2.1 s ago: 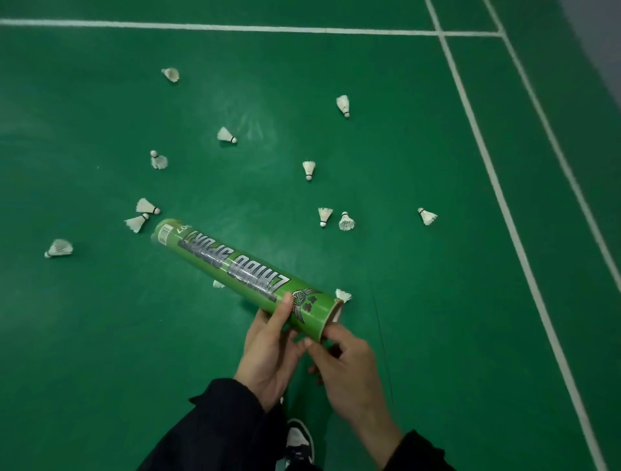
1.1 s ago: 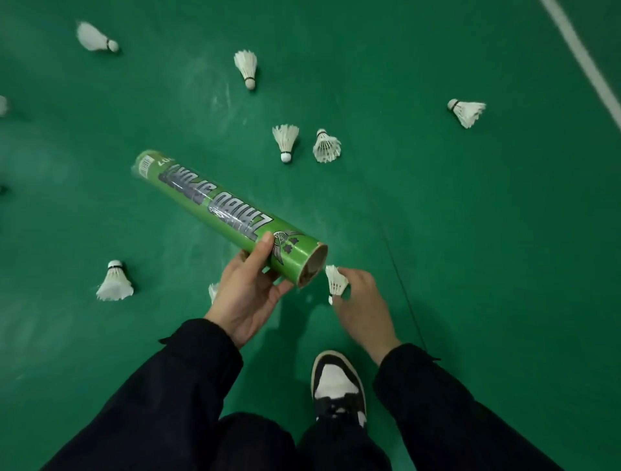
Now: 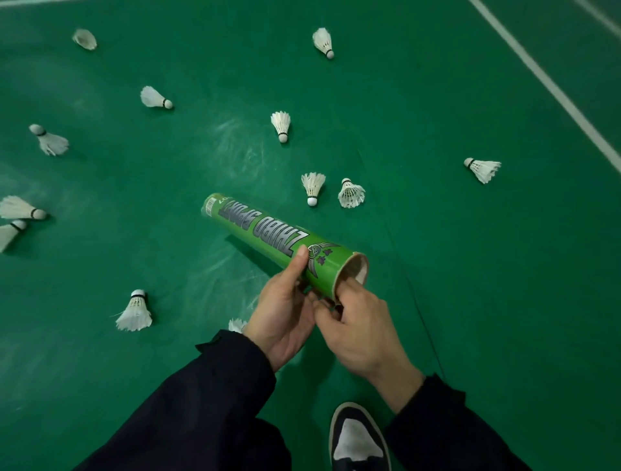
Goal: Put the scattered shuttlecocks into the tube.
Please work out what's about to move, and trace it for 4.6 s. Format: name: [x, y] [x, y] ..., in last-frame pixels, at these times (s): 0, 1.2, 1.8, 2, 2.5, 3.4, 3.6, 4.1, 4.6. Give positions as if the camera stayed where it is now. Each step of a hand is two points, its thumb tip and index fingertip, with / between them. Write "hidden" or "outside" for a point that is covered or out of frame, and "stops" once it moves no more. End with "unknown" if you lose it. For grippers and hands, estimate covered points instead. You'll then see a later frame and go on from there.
green shuttlecock tube: [286, 245] [295, 293] [282, 298] [275, 290] [180, 307] [83, 352] [69, 355] [108, 338] [92, 344]
white feather shuttlecock: [237, 327] [237, 327] [237, 327] [237, 327] [237, 327] [233, 336] [211, 301] [194, 321] hidden
left hand: [306, 250]/[329, 259] [164, 257]/[179, 264] [139, 266]/[166, 266] [130, 271]/[158, 273] [164, 295]/[182, 295] [113, 339]/[130, 335] [90, 341]/[114, 336] [111, 336]/[142, 326] [105, 347]/[131, 334]
right hand: [313, 298]/[316, 286] [373, 322]/[368, 318] [352, 336]/[356, 324] [347, 314]/[351, 303] [259, 322]/[256, 314] [232, 340]/[231, 326] [218, 311]/[220, 303] [164, 379]/[157, 363] [138, 382]/[128, 370]

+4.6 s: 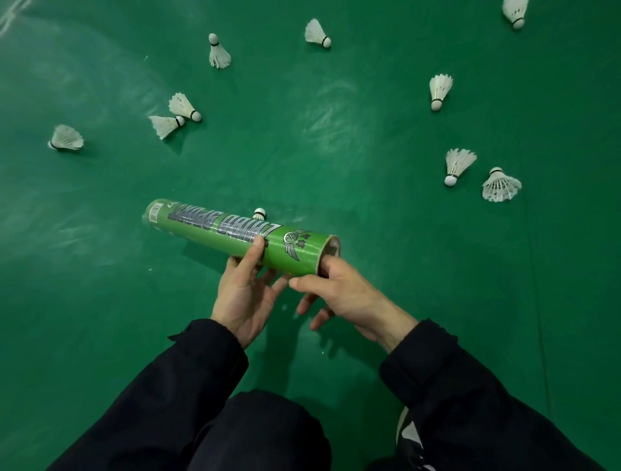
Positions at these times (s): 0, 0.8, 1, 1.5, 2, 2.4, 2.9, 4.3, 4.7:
green shuttlecock tube: [244, 236] [135, 287] [134, 284] [179, 256] [181, 257] [170, 266] [214, 254] [272, 267] [271, 265]
white feather shuttlecock: [259, 215] [244, 220] [253, 216] [252, 253] [244, 243] [242, 250] hidden hidden hidden
left hand: [261, 241]/[267, 242] [149, 280]/[162, 280] [139, 276]/[154, 273] [187, 252]/[204, 248] [184, 252]/[205, 247] [184, 260]/[198, 258] [57, 279]/[82, 282] [158, 267]/[170, 266] [154, 269]/[162, 265]
right hand: [289, 282]/[283, 268] [250, 237]/[249, 230] [259, 219]/[262, 212] [251, 259]/[255, 250] [235, 281]/[225, 263] [218, 280]/[213, 267] [299, 243]/[296, 240] [356, 242]/[349, 252] [360, 236]/[356, 248]

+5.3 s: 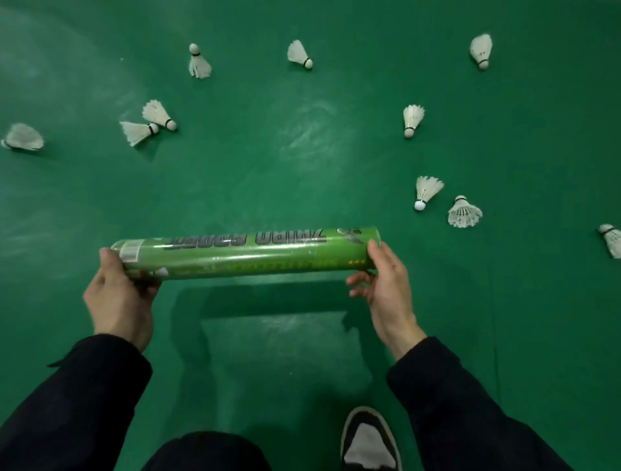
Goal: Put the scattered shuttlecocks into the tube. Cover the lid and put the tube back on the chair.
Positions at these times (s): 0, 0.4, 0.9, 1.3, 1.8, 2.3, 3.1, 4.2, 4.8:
green shuttlecock tube: [247, 254] [533, 94] hidden hidden hidden hidden hidden hidden hidden
left hand: [111, 248]/[137, 254] outside/[162, 89] unknown

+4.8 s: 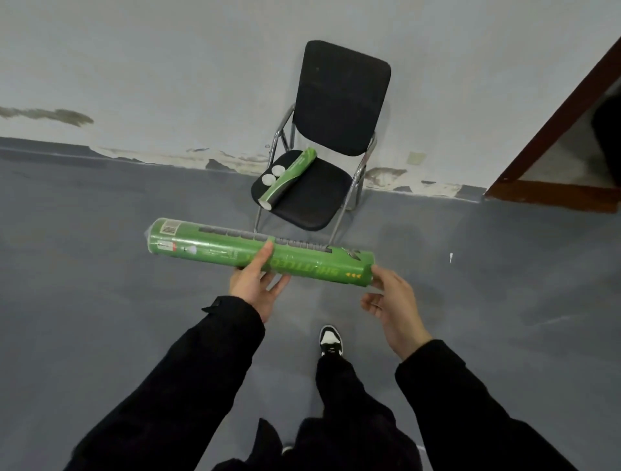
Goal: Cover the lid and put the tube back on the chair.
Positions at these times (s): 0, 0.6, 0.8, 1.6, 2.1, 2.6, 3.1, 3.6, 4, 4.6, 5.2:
green shuttlecock tube: [260, 253] [195, 158] [196, 156] [205, 167] [206, 166] [221, 154] [226, 149] [248, 135] [269, 144] [290, 148] [295, 153]
white round tube lid: [269, 180] [269, 180] [269, 180] [268, 181] [266, 150] [263, 136] [272, 137] [298, 131] [318, 135] [341, 138] hidden
left hand: [274, 246]/[267, 248] [203, 139]/[202, 158] [202, 139]/[203, 153] [207, 154]/[209, 166] [201, 157]/[207, 162] [213, 144]/[219, 148] [222, 140]/[228, 142] [240, 128]/[248, 135] [224, 131]/[224, 138] [243, 134]/[244, 143] [257, 128]/[263, 128]
right hand: [371, 269]/[364, 270] [284, 154]/[282, 156] [271, 156]/[270, 156] [266, 175]/[267, 171] [261, 142]/[263, 138] [258, 129]/[262, 121] [266, 128]/[268, 124] [280, 121]/[286, 117] [301, 124]/[305, 119] [320, 128]/[332, 120] [349, 145]/[340, 157]

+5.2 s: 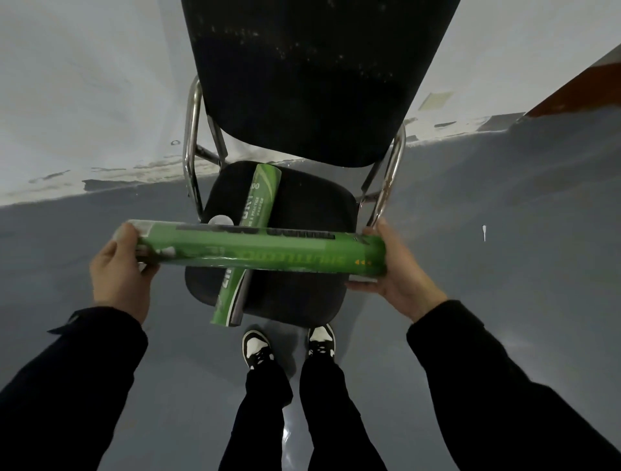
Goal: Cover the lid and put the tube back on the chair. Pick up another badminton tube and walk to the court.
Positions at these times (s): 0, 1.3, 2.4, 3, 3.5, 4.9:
green shuttlecock tube: [254, 249] [314, 251] [301, 250] [301, 250] hidden hidden
green shuttlecock tube with black and white stripe: [247, 243] [249, 235] [202, 265] outside hidden hidden
left hand: [136, 230]/[150, 235] [241, 289]/[217, 276] [219, 394]/[207, 367] outside unknown
right hand: [378, 218]/[355, 234] [286, 300]/[313, 298] [192, 308]/[231, 267] outside unknown

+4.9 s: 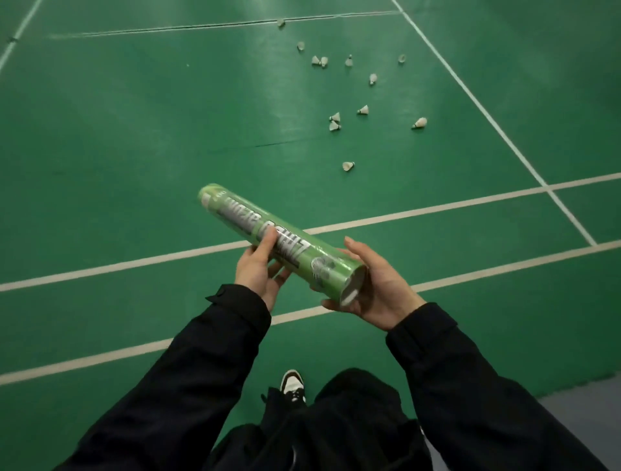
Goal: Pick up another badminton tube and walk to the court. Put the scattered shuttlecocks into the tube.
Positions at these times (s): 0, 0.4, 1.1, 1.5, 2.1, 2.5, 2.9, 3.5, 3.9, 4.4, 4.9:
green shuttlecock tube with black and white stripe: [281, 243] [311, 123] [321, 57] [315, 101] [317, 127] [322, 119] [320, 110] [317, 106] [310, 107] [317, 106] [321, 104]
white feather shuttlecock: [347, 166] [347, 166] [347, 166] [347, 166] [346, 158] [346, 127] hidden hidden hidden hidden hidden
white feather shuttlecock: [334, 126] [334, 126] [334, 126] [334, 126] [334, 126] [334, 126] [334, 126] [334, 126] [331, 128] [341, 106] [341, 108]
left hand: [276, 232]/[279, 238] [332, 125]/[335, 138] [337, 56]/[335, 72] [331, 102]/[330, 112] [326, 128]/[326, 134] [330, 118]/[332, 123] [327, 109]/[330, 114] [324, 105]/[326, 111] [317, 106]/[317, 114] [323, 102]/[325, 109] [327, 102]/[330, 108]
right hand: [338, 243]/[318, 257] [354, 128]/[345, 141] [364, 66]/[357, 74] [352, 119]/[350, 121] [349, 153]/[347, 152] [344, 123]/[346, 120] [337, 114]/[336, 118] [336, 106]/[334, 107] [332, 128]/[329, 127] [342, 105]/[341, 104] [334, 109]/[334, 103]

